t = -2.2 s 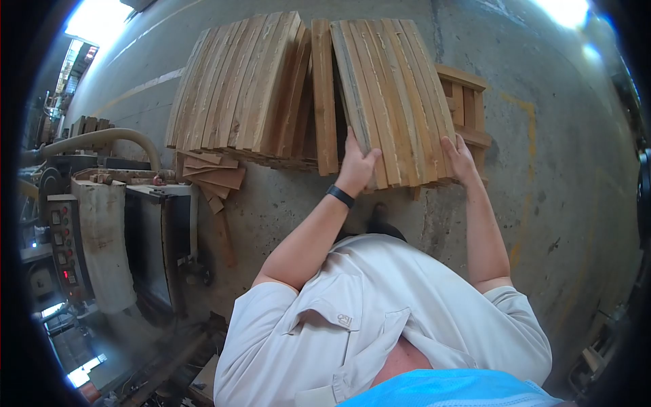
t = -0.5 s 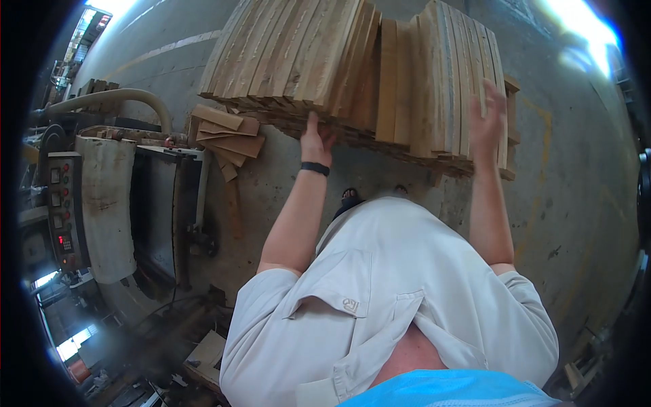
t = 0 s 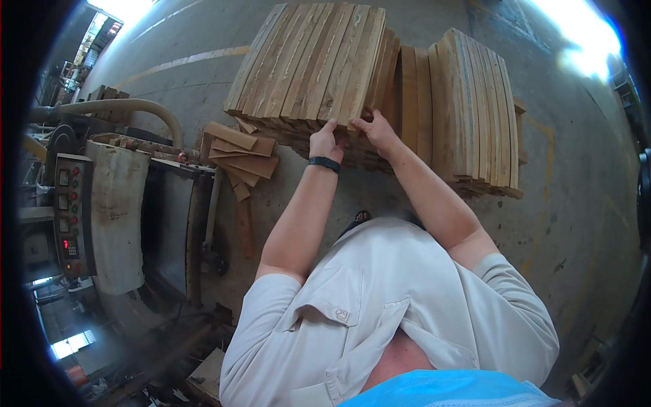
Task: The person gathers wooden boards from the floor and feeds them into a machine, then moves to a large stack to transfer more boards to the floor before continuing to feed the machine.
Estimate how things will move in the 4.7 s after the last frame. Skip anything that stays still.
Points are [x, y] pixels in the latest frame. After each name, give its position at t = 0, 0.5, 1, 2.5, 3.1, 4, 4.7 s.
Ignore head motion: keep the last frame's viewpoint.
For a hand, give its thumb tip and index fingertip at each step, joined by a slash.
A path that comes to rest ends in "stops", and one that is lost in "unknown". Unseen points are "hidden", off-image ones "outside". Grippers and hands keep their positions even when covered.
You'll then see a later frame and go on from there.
tan wooden board: hidden hidden hidden [236, 94] [205, 179] [165, 239] [155, 229]
pale wooden board: hidden hidden hidden [245, 105] [228, 186] [188, 245] [189, 251]
large bundle of glue-streaked boards: [307, 63] [309, 69] [317, 70] [339, 65] stops
left hand: [333, 119]/[336, 119] [303, 121]/[308, 122] [248, 81]/[234, 91] [209, 115]/[232, 114] [208, 220]/[232, 207] [188, 265]/[197, 270] [185, 272]/[192, 271]
right hand: [351, 118]/[363, 109] [353, 123]/[361, 107] [340, 129]/[369, 92] [250, 122]/[258, 126] [224, 218]/[232, 210] [196, 248]/[196, 229] [190, 237]/[179, 224]

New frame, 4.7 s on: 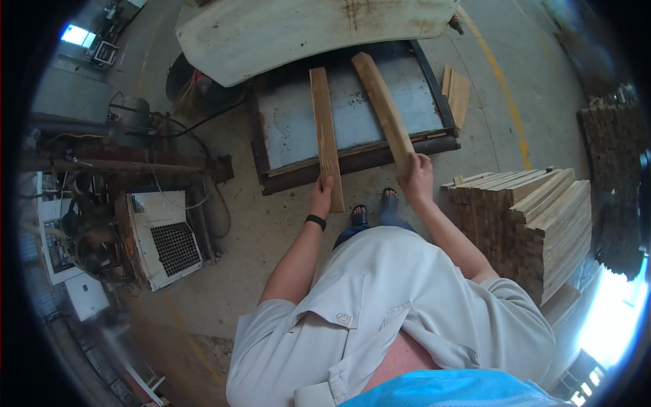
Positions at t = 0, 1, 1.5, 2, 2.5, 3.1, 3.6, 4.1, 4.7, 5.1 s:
tan wooden board: [386, 112] [359, 70] [347, 74] [347, 74] [347, 74] hidden hidden hidden hidden hidden
pale wooden board: [325, 137] [302, 146] [326, 129] [312, 89] [311, 87] [311, 87] hidden hidden hidden hidden
large bundle of glue-streaked boards: [549, 209] [549, 209] [549, 209] [549, 209] [549, 209] [536, 216] [531, 216] [526, 215] [505, 228] [499, 224]
left hand: [331, 176]/[325, 172] [291, 184]/[321, 172] [323, 175]/[343, 171] [329, 180]/[342, 189] [430, 190]/[434, 191] [527, 219]/[518, 208] [522, 218]/[516, 205] [530, 211]/[520, 196] [505, 221]/[496, 200] [500, 221]/[495, 204]
right hand: [402, 177]/[412, 154] [368, 106]/[362, 82] [346, 194]/[331, 176] [327, 128]/[327, 109] [499, 286]/[509, 293] [537, 285]/[544, 281] [526, 290]/[534, 289] [528, 282]/[535, 283] [498, 291]/[507, 291] [499, 289]/[507, 290]

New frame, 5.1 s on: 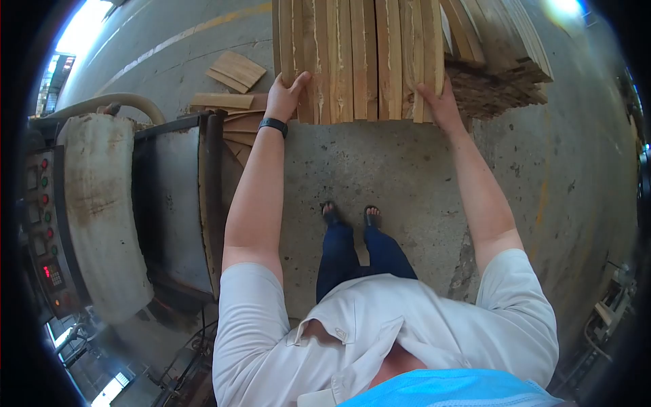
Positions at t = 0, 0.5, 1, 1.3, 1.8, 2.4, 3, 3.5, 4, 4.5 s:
large bundle of glue-streaked boards: [358, 59] [366, 116] [345, 211] stops
glue-streaked wooden board: hidden hidden hidden hidden hidden [357, 194] [375, 221] [364, 254] [342, 275] [338, 279]
brown wooden board: hidden hidden hidden hidden hidden hidden [383, 218] [353, 258] [326, 280] [323, 286]
left hand: [310, 74]/[297, 74] [343, 149]/[309, 142] [311, 290]/[316, 286] [338, 290]/[337, 288] [346, 304]/[344, 302] [359, 296]/[356, 295] [368, 257]/[360, 254] [360, 288]/[348, 284] [341, 317]/[321, 311] [338, 325]/[318, 317]
right hand: [420, 85]/[435, 69] [399, 133]/[424, 127] [383, 246]/[376, 243] [443, 243]/[444, 238] [414, 318]/[422, 312] [371, 235]/[393, 225] [376, 242]/[387, 228] [378, 238]/[396, 229] [366, 239]/[385, 228] [377, 242]/[392, 226]

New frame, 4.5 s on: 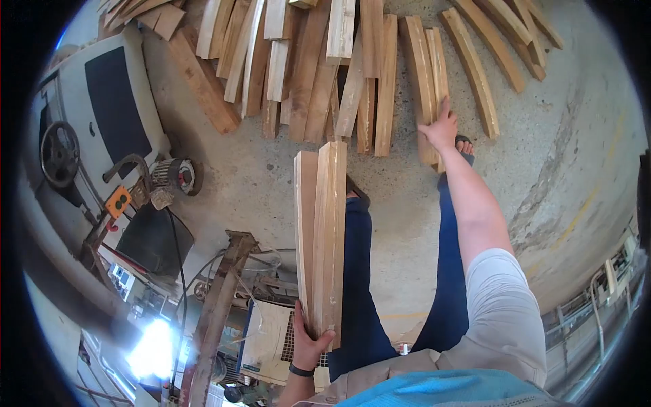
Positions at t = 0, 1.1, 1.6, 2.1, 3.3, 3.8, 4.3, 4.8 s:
glue-streaked wooden board: [331, 239] [147, 392] [88, 314] [82, 304] [83, 307] [85, 306] [85, 303] [80, 276]
brown wooden board: [306, 234] outside [95, 351] [89, 350] [91, 338] [92, 346] [92, 336] [95, 334]
left hand: [333, 333]/[298, 304] outside [146, 383]/[140, 367] [143, 371]/[132, 371] [146, 378]/[129, 370] [144, 381]/[129, 372] [149, 381]/[131, 367] [137, 379]/[134, 356]

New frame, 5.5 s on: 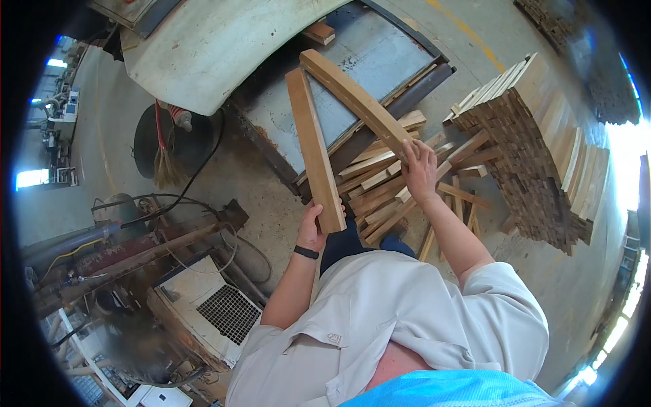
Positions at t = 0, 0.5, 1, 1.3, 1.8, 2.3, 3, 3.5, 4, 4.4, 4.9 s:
glue-streaked wooden board: [356, 102] [339, 86] [307, 36] [307, 36] [307, 36] [292, 47] hidden hidden hidden hidden hidden
brown wooden board: [314, 148] [308, 149] [319, 139] [328, 122] [305, 108] [289, 90] [289, 75] [289, 66] [289, 66] hidden hidden
left hand: [322, 204]/[332, 196] [320, 201]/[319, 195] [339, 186]/[337, 180] [361, 163]/[359, 157] [328, 140]/[326, 135] [304, 102]/[300, 98] [312, 151]/[309, 142] [345, 177]/[346, 172] [378, 222]/[377, 219] [392, 226]/[390, 224] [386, 217]/[383, 215]
right hand: [408, 164]/[406, 140] [380, 140]/[378, 117] [352, 183]/[357, 175] [379, 172]/[379, 173] [329, 53]/[335, 39] [295, 49]/[301, 37] [309, 86]/[316, 84] [309, 98]/[311, 89] [411, 200]/[413, 201] [418, 186]/[433, 197] [410, 188]/[429, 195]

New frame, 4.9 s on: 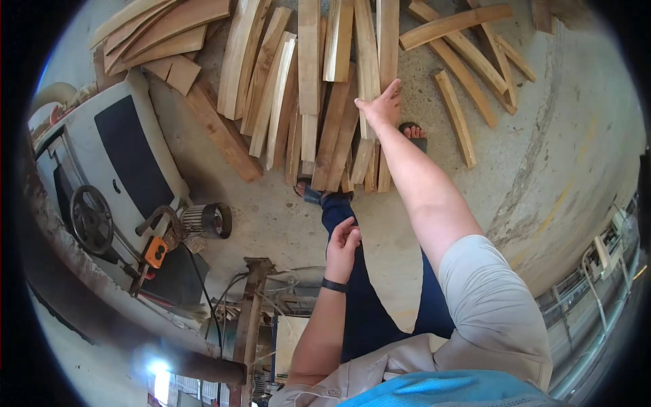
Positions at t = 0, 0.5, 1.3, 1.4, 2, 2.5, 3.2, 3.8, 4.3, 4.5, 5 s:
pair of pale and brown boards: [376, 61] [383, 130] [298, 237] [297, 241] [298, 248] [299, 255] [302, 259] [300, 372] outside outside [179, 377]
pair of light wooden boards: [323, 49] [323, 49] [318, 48] [318, 51] [295, 66] [308, 50] [317, 56] outside hidden outside [149, 406]
left hand: [356, 229]/[353, 218] [366, 205]/[344, 185] [314, 296]/[304, 266] [312, 300]/[305, 273] unknown
right hand: [360, 100]/[402, 78] [386, 163]/[391, 139] [323, 56]/[360, 46] [326, 60]/[351, 51] [289, 96]/[336, 75] [306, 96]/[352, 70] [321, 92]/[357, 68] [477, 329]/[450, 283] outside outside [182, 403]/[177, 368]

